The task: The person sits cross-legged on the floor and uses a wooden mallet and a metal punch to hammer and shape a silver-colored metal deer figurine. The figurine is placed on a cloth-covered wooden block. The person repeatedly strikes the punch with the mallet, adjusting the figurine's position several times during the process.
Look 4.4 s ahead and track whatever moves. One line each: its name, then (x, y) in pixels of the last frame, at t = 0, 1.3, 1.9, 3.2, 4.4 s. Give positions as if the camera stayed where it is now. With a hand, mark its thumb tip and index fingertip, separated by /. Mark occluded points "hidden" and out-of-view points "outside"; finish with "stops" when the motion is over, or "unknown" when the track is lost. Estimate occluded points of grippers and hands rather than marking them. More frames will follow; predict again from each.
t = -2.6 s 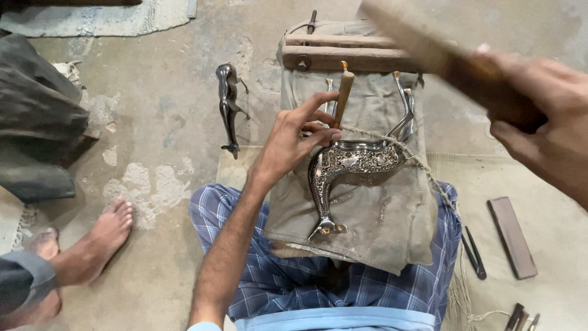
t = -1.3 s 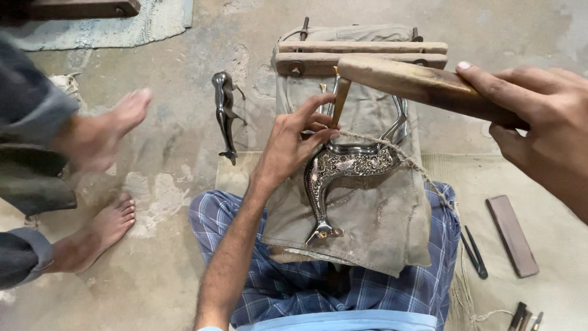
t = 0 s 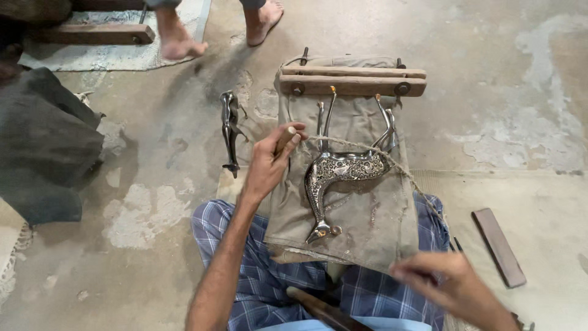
metal punch: (286, 140) (286, 255) (283, 259) (276, 268) (258, 198)
ornate silver deer figurine: (340, 169) (340, 169) (351, 168) (361, 171) (360, 162)
twisted rope: (386, 156) (350, 250) (332, 259) (367, 238) (376, 221)
left hand: (298, 138)/(303, 126) (294, 284)/(301, 255) (288, 279)/(287, 251) (287, 287)/(295, 262) (271, 206)/(271, 200)
right hand: (406, 279)/(397, 267) (369, 237)/(355, 214) (326, 219)/(343, 218) (418, 166)/(397, 166) (468, 261)/(473, 263)

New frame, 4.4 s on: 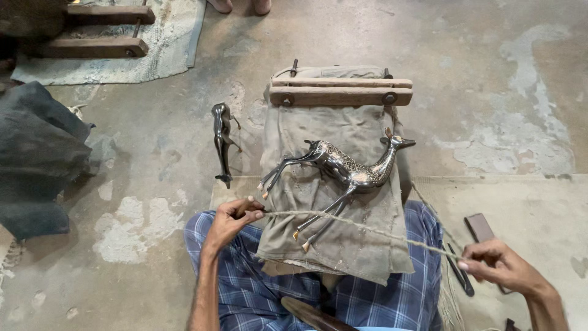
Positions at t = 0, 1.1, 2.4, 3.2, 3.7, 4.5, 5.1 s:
wooden mallet stick: (322, 318) (322, 318) (322, 318) (322, 318) (322, 318) (322, 318) (359, 325)
metal punch: (248, 209) (265, 215) (249, 223) (300, 215) (307, 210) (304, 142) (385, 139)
twisted rope: (367, 229) (368, 203) (377, 220) (378, 199) stops
left hand: (262, 217)/(262, 211) (279, 226)/(274, 209) (254, 223)/(255, 211) (321, 228)/(317, 198) (328, 219)/(318, 200) (317, 149)/(316, 144) (387, 163)/(385, 126)
right hand: (461, 266)/(466, 268) (448, 215)/(457, 227) (515, 248)/(513, 252) (422, 212)/(416, 208) (447, 243)/(443, 237) (368, 330)/(354, 316) (370, 323)/(358, 312)

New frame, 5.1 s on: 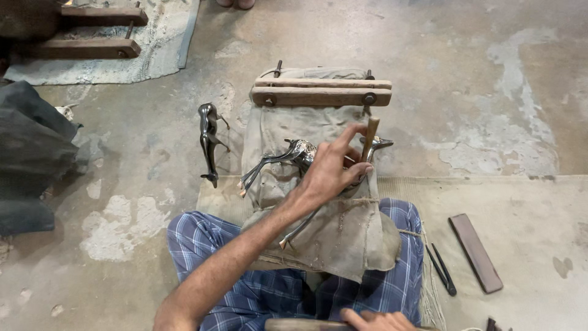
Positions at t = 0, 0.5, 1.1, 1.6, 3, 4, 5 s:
wooden mallet stick: (340, 325) (496, 198) (477, 158) (464, 166) (470, 179) (473, 175) (487, 179)
metal punch: (368, 140) (376, 150) (377, 153) (378, 153) (382, 157) (387, 161) (388, 165)
left hand: (371, 164)/(369, 127) (374, 171)/(376, 141) (370, 174)/(376, 143) (369, 173)/(376, 141) (370, 178)/(379, 152) (368, 179)/(388, 150) (365, 178)/(389, 157)
right hand: (357, 325)/(345, 313) (461, 231)/(483, 221) (471, 196)/(493, 153) (486, 207)/(479, 157) (477, 218)/(475, 168) (472, 214)/(487, 170) (467, 218)/(489, 178)

